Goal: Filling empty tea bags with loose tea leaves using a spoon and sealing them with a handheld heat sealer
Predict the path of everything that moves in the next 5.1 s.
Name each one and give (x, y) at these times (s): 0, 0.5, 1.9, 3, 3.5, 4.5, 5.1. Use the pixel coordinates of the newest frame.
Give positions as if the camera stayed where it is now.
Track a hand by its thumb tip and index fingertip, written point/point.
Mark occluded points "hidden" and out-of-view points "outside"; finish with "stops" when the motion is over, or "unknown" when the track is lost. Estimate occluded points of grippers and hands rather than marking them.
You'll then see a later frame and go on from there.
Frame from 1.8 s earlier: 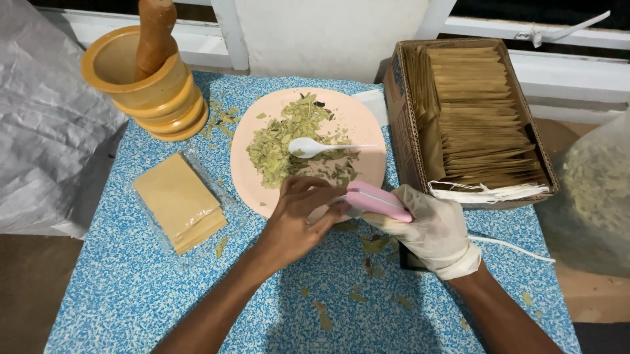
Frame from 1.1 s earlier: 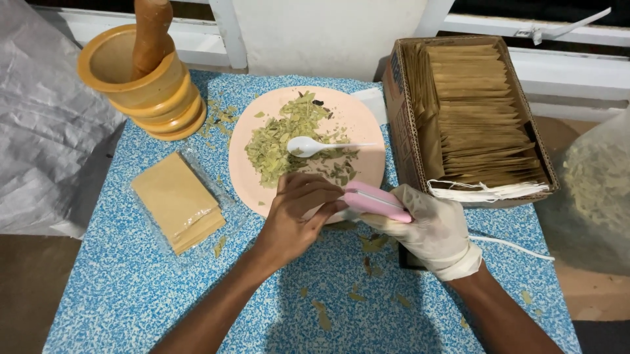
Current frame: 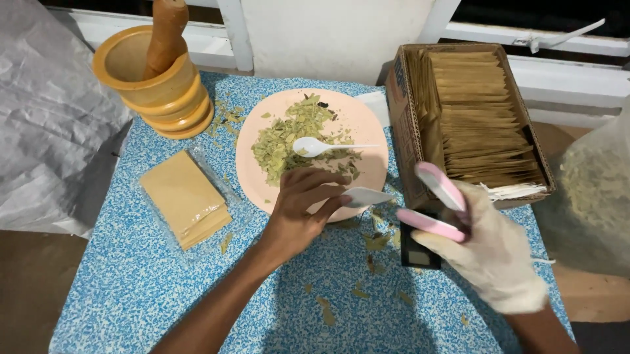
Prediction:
pink handheld heat sealer: (441, 211) (498, 256) (513, 271) stops
white filled tea bag: (360, 199) (358, 196) (347, 177) (345, 190) (341, 195) (277, 141) (277, 143)
left hand: (346, 203)/(349, 192) (343, 200)/(344, 190) (331, 183)/(330, 178) (346, 203)/(349, 193) (343, 202)/(345, 199) (278, 146)/(281, 147) (279, 146)/(282, 147)
right hand: (415, 233)/(445, 188) (492, 269)/(504, 234) (345, 187)/(350, 169) (348, 196)/(347, 187) (340, 197)/(338, 193) (266, 227)/(246, 220) (228, 223)/(212, 219)

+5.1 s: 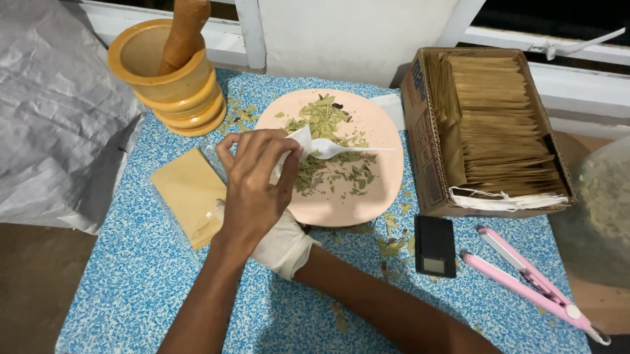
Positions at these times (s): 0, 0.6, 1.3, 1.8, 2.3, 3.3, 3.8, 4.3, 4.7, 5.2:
white filled tea bag: (296, 146) (303, 148) (301, 152) (304, 154) (322, 168) (350, 190) (352, 193) (351, 195) (352, 198) (351, 203)
brown paper envelope: hidden hidden (218, 193) (274, 250) (332, 219) (364, 240) (356, 227) (357, 225) (359, 225) (363, 230)
left hand: (297, 149)/(301, 150) (301, 156)/(305, 154) (300, 155)/(303, 156) (304, 160)/(306, 159) (321, 175)/(322, 172) (354, 202)/(351, 200) (351, 203)/(352, 204) (351, 205)/(350, 204) (351, 211)/(347, 208) (356, 214)/(352, 214)
right hand: (237, 224)/(221, 220) (231, 219)/(221, 219) (265, 229)/(263, 233) (320, 241)/(308, 231) (373, 196)/(362, 190) (367, 205)/(362, 194) (368, 204)/(365, 194) (369, 203)/(369, 204) (372, 203)/(364, 203) (377, 210)/(365, 206)

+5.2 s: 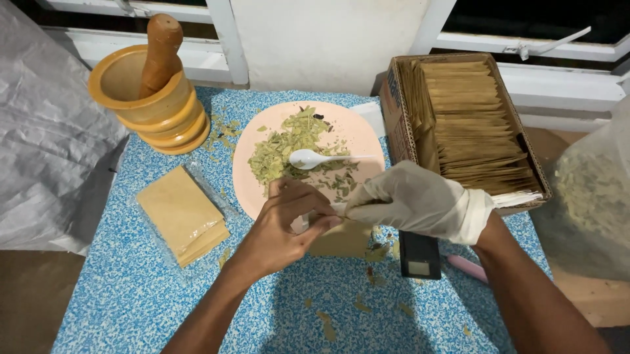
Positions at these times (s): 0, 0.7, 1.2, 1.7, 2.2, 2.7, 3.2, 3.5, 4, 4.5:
white filled tea bag: (330, 210) (311, 203) (298, 195) (303, 204) (307, 207) (309, 209) (301, 184) (281, 158) (268, 187) hidden
brown paper envelope: (343, 236) (356, 225) (337, 162) (320, 177) (324, 173) (313, 169) (332, 164) (337, 171) stops
left hand: (335, 220)/(332, 221) (314, 192)/(312, 193) (311, 189)/(305, 191) (329, 195)/(308, 193) (326, 196)/(318, 198) (323, 196)/(319, 202) (306, 190)/(305, 193) (286, 173)/(283, 170) (282, 170)/(291, 173) (282, 172)/(292, 175)
right hand: (354, 216)/(344, 213) (380, 209)/(372, 212) (355, 185)/(359, 189) (329, 206)/(343, 201) (337, 195)/(339, 189) (340, 189)/(350, 190) (368, 186)/(362, 189) (358, 184)/(359, 179) (372, 179)/(371, 172) (367, 185)/(366, 179)

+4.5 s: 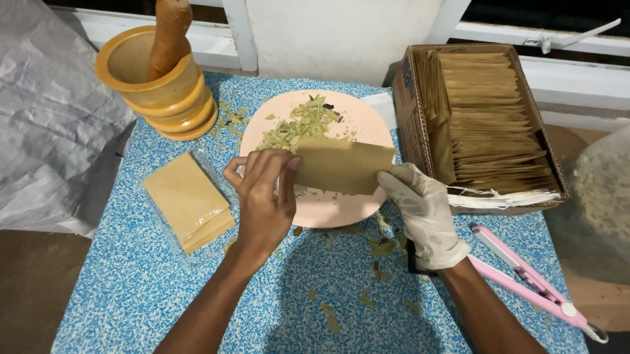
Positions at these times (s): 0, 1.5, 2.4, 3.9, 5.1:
brown paper envelope: (344, 165) (342, 176) stops
right hand: (377, 178)/(377, 172) (379, 188)/(383, 179) (378, 191)/(367, 180) (379, 189)/(376, 184) (379, 201)/(376, 194)

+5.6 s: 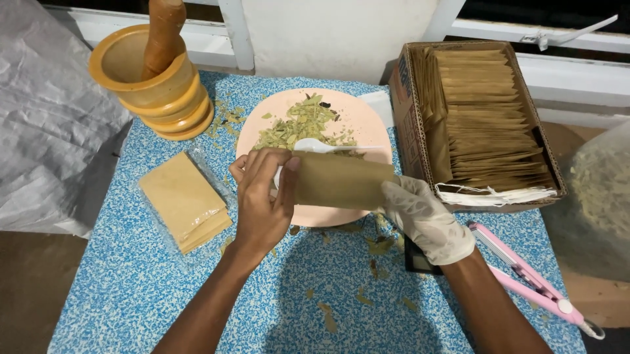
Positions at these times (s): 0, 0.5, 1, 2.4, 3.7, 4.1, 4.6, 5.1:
white filled tea bag: (277, 178) (275, 174) (281, 173) (277, 174) (273, 173) (277, 175) (278, 171) (285, 164)
brown paper envelope: (343, 181) (343, 181) (350, 165) (343, 168) (338, 179) (338, 179) (346, 165) (346, 163)

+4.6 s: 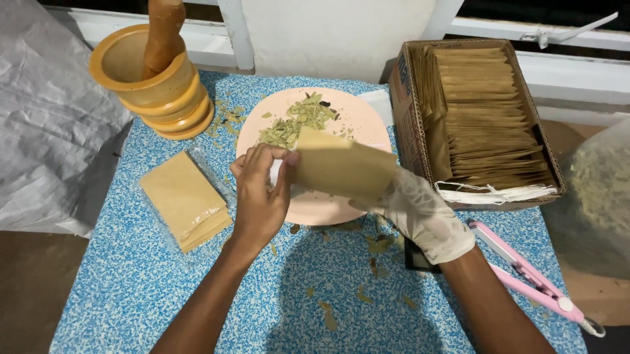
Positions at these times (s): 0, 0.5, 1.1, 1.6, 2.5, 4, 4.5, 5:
white filled tea bag: (277, 170) (283, 162) (294, 153) (367, 202) (358, 205) (385, 168) (374, 181) (367, 186)
brown paper envelope: (345, 164) (345, 162) (351, 160) (336, 203) (318, 201) stops
left hand: (293, 157)/(295, 161) (294, 158)/(293, 161) (297, 159)/(296, 162) (341, 204)/(326, 159) (353, 237)/(342, 172) (358, 233)/(337, 165) (361, 228)/(333, 159) (359, 227)/(330, 160)
right hand: (388, 206)/(373, 200) (391, 206)/(373, 202) (379, 171)/(353, 176) (378, 181)/(345, 184) (387, 210)/(332, 187) (377, 178)/(381, 177) (363, 195)/(376, 166) (354, 208)/(362, 173)

